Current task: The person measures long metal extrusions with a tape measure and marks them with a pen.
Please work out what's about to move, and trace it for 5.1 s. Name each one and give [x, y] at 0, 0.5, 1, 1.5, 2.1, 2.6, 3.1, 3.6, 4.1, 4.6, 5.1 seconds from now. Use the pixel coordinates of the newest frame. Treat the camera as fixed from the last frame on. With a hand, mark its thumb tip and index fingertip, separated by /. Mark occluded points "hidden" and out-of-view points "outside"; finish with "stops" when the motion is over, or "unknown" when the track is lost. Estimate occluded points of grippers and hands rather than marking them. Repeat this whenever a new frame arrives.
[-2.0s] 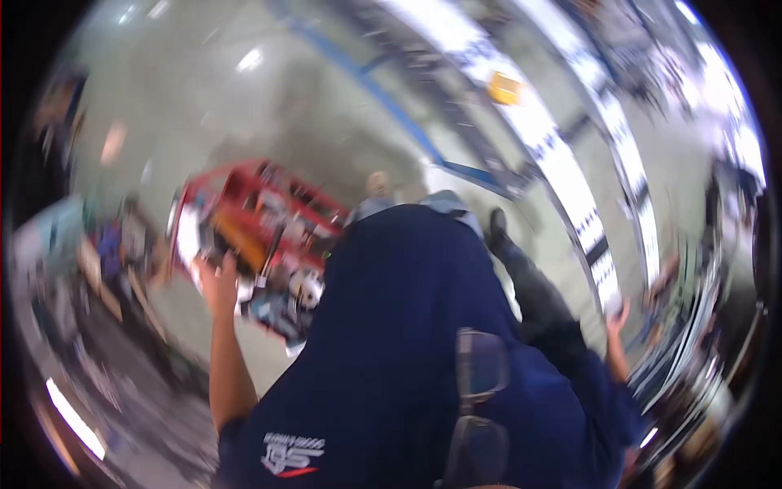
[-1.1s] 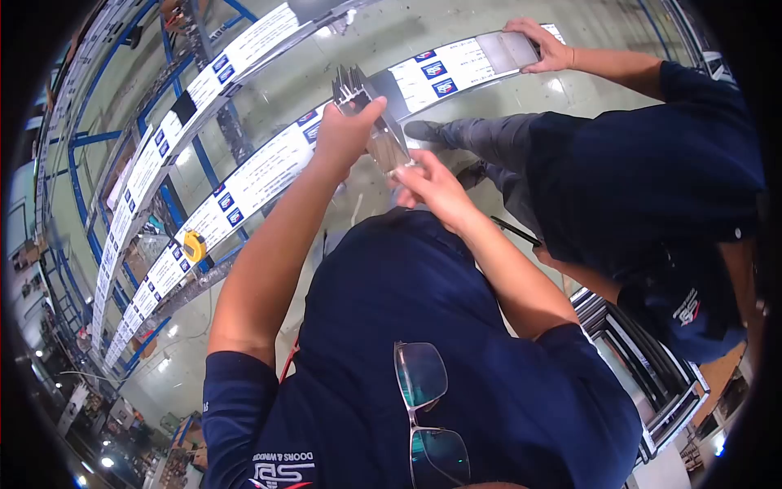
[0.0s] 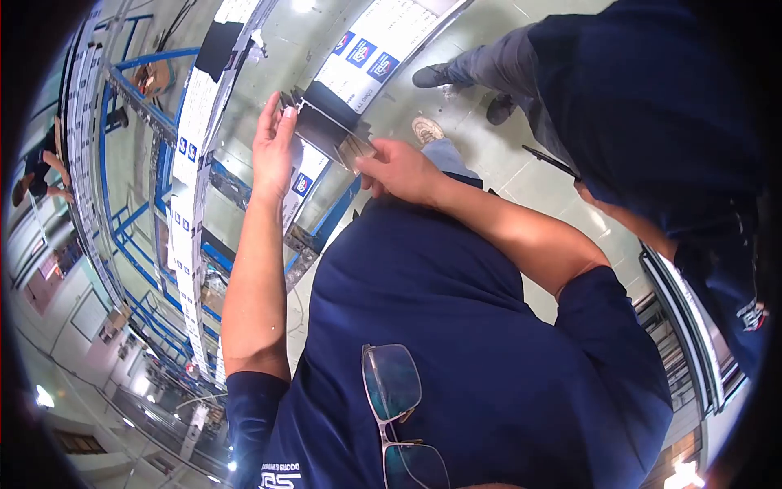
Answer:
short dark aluminium profile offcut: [328, 131] [327, 133] [328, 131] [327, 131] [326, 135] [328, 134] [329, 134] [328, 130] [335, 121] [303, 179] [303, 179]
left hand: [294, 109]/[279, 94] [292, 111]/[279, 95] [292, 110]/[278, 96] [292, 110]/[278, 96] [294, 111]/[278, 96] [291, 109]/[273, 99] [292, 107]/[272, 98] [291, 110]/[262, 103] [285, 105]/[246, 106] [296, 295]/[283, 297] [331, 338]/[338, 333]
right hand: [357, 162]/[363, 171] [357, 163]/[363, 171] [358, 162]/[367, 171] [358, 161]/[367, 170] [357, 163]/[368, 170] [360, 161]/[374, 170] [356, 161]/[374, 170] [307, 107]/[329, 96] [306, 94]/[319, 93] [289, 103]/[301, 93] [219, 274]/[214, 257]

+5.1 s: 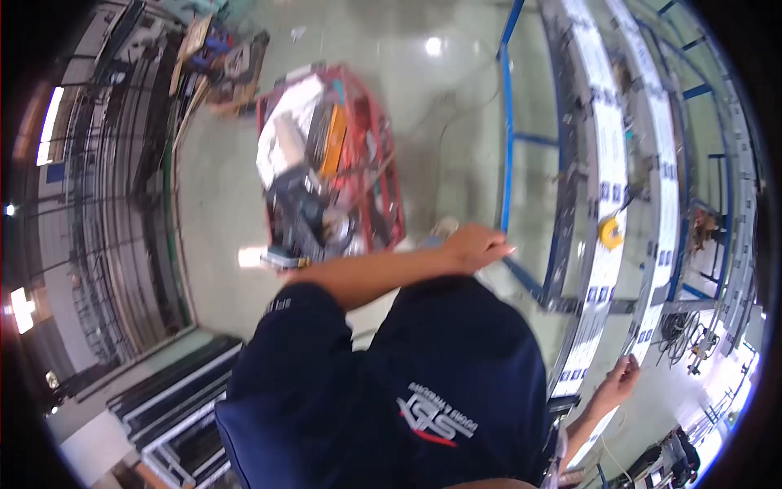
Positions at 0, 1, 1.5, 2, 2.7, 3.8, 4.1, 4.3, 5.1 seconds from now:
left hand: [504, 252]/[494, 251] [495, 242]/[504, 243] [529, 288]/[536, 294] outside/[460, 0] outside [177, 200]/[165, 226] [180, 263]/[165, 280] [273, 237]/[264, 238] [565, 355]/[593, 363]
right hand: [622, 362]/[624, 361] [539, 291]/[552, 286] [537, 312]/[542, 307] [539, 278]/[547, 273] [545, 275]/[548, 272] [537, 270]/[539, 264] [532, 276]/[532, 268] [527, 292]/[530, 281] [542, 450]/[546, 443]

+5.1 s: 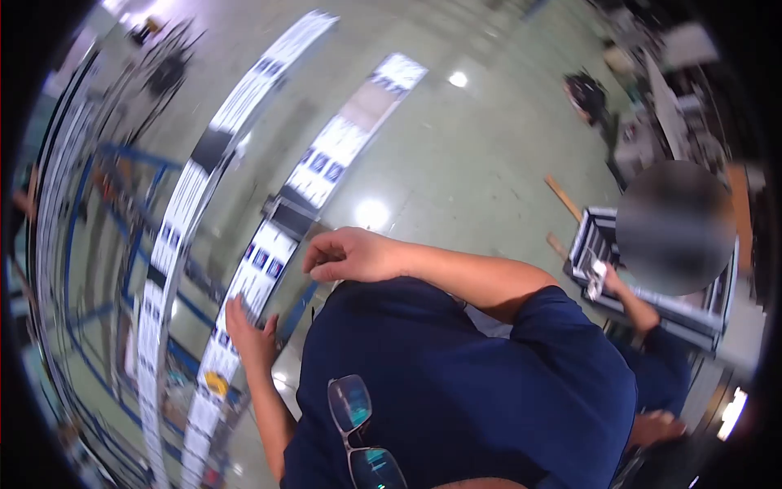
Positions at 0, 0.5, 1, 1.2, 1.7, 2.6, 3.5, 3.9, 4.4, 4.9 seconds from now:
left hand: [270, 318]/[236, 296] [263, 323]/[240, 288] [258, 319]/[242, 275] [254, 309]/[237, 269] [245, 311]/[238, 280] [263, 310]/[256, 283] [266, 311]/[259, 287] [265, 311]/[257, 287] stops
right hand: [317, 277]/[310, 272] [330, 326]/[326, 313] [385, 338]/[386, 328] [387, 332]/[387, 322] [392, 363]/[394, 355] [392, 383]/[392, 376] [390, 377]/[393, 371] stops

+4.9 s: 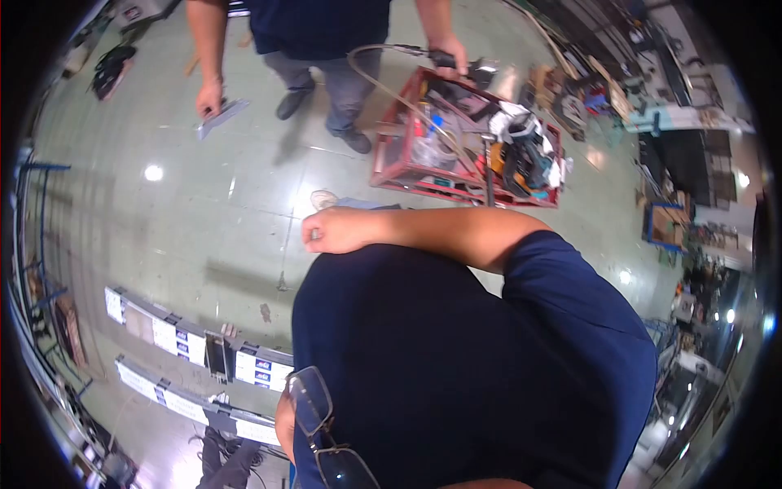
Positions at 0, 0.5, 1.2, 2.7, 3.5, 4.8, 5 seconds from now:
left hand: [298, 379]/[299, 376] [304, 376]/[294, 381] [310, 368]/[297, 382] [320, 370]/[286, 384] stops
right hand: [310, 248]/[310, 240] [305, 251]/[304, 248] [285, 258]/[282, 256] [286, 273]/[285, 263] [285, 273]/[284, 264] [289, 265]/[286, 261] [288, 266]/[286, 264]

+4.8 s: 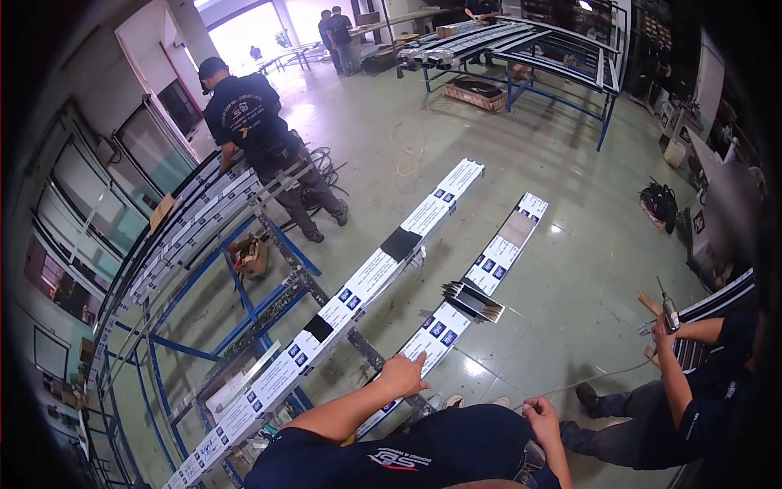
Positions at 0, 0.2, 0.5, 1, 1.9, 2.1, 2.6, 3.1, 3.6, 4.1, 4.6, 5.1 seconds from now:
silver metal bracket: hidden hidden hidden hidden [571, 405] [579, 398] [554, 398] [535, 370] [531, 352] [545, 305] [519, 303] [505, 312]
silver metal bracket: hidden hidden hidden hidden [591, 394] [595, 404] [570, 438] hidden hidden hidden hidden hidden
left hand: [429, 387]/[422, 353] [428, 387]/[422, 353] [429, 387]/[422, 352] [429, 385]/[421, 349] [566, 419]/[573, 385] [575, 408]/[580, 392] [555, 392]/[557, 385] [534, 363]/[537, 356] [521, 351]/[525, 345] [549, 339]/[543, 298] [453, 286]/[423, 282] [458, 294]/[441, 282]
right hand: [526, 406]/[526, 403] [526, 406]/[526, 403] [526, 407]/[527, 404] [526, 403]/[529, 404] [584, 420]/[608, 385] [585, 421]/[608, 396] [570, 450]/[574, 443] outside [569, 400]/[585, 382] [545, 296]/[537, 302] [514, 299]/[519, 295] [500, 314]/[507, 305]

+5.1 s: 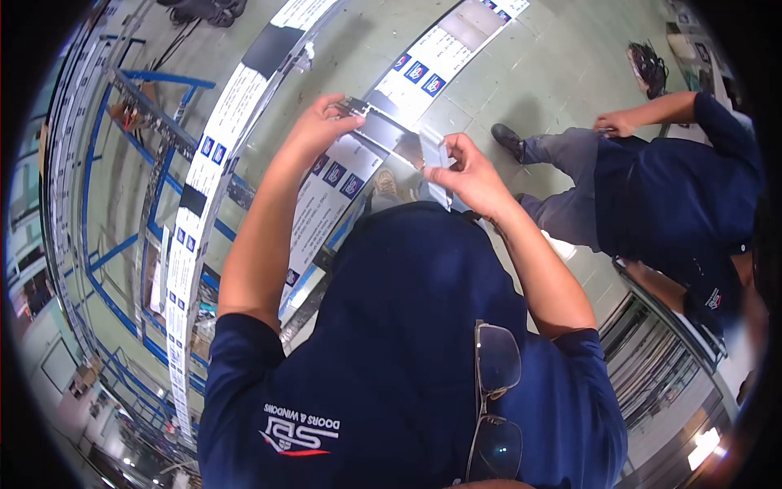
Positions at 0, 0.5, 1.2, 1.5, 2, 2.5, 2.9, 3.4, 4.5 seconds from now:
short dark aluminium profile offcut: [385, 132] [388, 133] [392, 130] [389, 130] [391, 130] [387, 129] [371, 125] stops
silver metal bracket: [435, 165] [432, 167] [430, 168] [428, 167] [428, 167] [423, 145] [385, 129] [378, 127] [378, 126]
left hand: [361, 122]/[338, 97] [356, 119]/[354, 102] stops
right hand: [427, 171]/[440, 150] [435, 190]/[442, 157] [437, 190]/[442, 159] [435, 189]/[440, 157] [435, 191]/[440, 157] [430, 171]/[438, 135] [399, 155]/[409, 127] [389, 148]/[398, 119] [389, 147]/[397, 122]

